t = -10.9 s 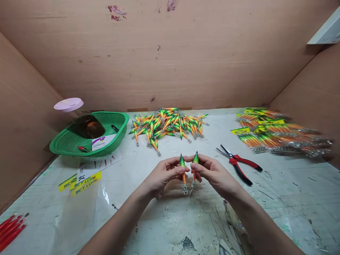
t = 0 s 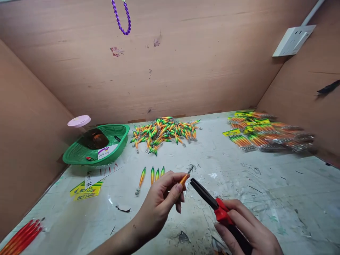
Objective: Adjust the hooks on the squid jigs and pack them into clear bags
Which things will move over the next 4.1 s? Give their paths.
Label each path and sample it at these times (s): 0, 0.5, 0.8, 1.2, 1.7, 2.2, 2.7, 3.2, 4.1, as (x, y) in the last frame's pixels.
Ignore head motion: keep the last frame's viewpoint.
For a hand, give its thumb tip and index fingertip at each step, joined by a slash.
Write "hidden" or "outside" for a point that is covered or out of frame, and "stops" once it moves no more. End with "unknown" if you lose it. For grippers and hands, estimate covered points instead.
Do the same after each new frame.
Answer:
red and black pliers: hidden hidden hidden (220, 216) (219, 218) (219, 218) (226, 217) (235, 191) (238, 190)
green and orange squid jig: hidden hidden hidden hidden hidden (176, 192) (173, 190) (161, 185) (170, 180)
left hand: (185, 185)/(191, 181) (180, 194)/(191, 182) (178, 194)/(187, 184) (175, 196)/(187, 182) (174, 199)/(188, 185) (178, 195)/(188, 189) (174, 187)/(183, 184) (169, 181)/(172, 185) (169, 177)/(171, 179)

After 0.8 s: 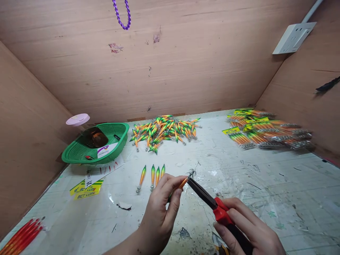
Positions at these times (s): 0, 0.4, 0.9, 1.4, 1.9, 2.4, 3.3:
red and black pliers: hidden (221, 212) (220, 214) (220, 214) (226, 213) (235, 188) (238, 187)
green and orange squid jig: hidden hidden hidden (183, 188) (179, 187) (163, 182) (172, 177)
left hand: (179, 191)/(189, 181) (177, 193)/(189, 179) (175, 196)/(189, 182) (180, 192)/(189, 187) (176, 185)/(184, 181) (169, 179)/(172, 182) (170, 175)/(171, 177)

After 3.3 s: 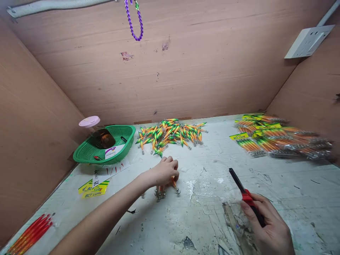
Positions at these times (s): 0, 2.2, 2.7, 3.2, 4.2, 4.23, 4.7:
red and black pliers: (248, 198) hidden (228, 224) (230, 223) (229, 230) stops
green and orange squid jig: hidden (176, 171) (188, 192) (190, 197) stops
left hand: (175, 180)/(176, 182) (173, 166)/(178, 171) (184, 188)/(193, 201) (186, 193)/(196, 207) (186, 205)/(194, 196) (185, 205)/(194, 196) (181, 206)/(191, 192)

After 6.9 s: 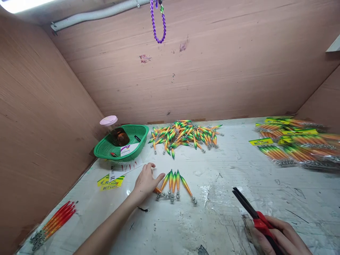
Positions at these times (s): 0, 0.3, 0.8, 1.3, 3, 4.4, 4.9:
green and orange squid jig: (187, 188) (187, 188) (187, 188) (187, 186) (173, 168) stops
green and orange squid jig: (158, 191) (156, 190) (153, 188) (150, 185) (163, 168) stops
green and orange squid jig: hidden hidden hidden hidden hidden (167, 130) (170, 168)
left hand: (162, 172)/(156, 168) (156, 187)/(159, 182) (153, 181)/(159, 185) (157, 178)/(154, 173) (175, 143)/(173, 144) (179, 132)/(180, 131) (184, 155)/(184, 153)

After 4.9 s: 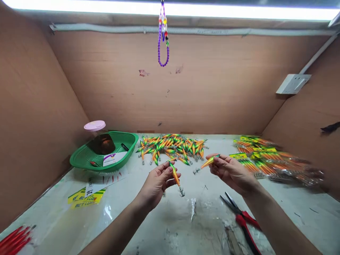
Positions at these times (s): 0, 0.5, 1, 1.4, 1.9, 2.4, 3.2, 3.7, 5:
green and orange squid jig: (208, 163) (194, 209) (193, 206) (196, 202) (200, 197) (209, 190) (211, 205) (205, 214) (186, 230)
green and orange squid jig: (176, 177) (174, 188) (171, 182) (174, 175) (179, 176) stops
green and orange squid jig: hidden hidden hidden hidden hidden (185, 173) (196, 204) (197, 209) (171, 243)
left hand: (175, 166)/(174, 164) (181, 190)/(183, 182) (175, 181)/(174, 172) (173, 175)/(173, 168) (173, 159)/(172, 159) (184, 175)/(184, 172) (197, 190)/(196, 182) (201, 198)/(197, 186) (173, 242)/(169, 231)
right hand: (212, 156)/(207, 158) (194, 195)/(186, 186) (193, 192)/(191, 192) (197, 189)/(194, 188) (204, 184)/(200, 183) (212, 178)/(207, 175) (208, 187)/(204, 186) (202, 194)/(201, 194) (239, 227)/(249, 228)

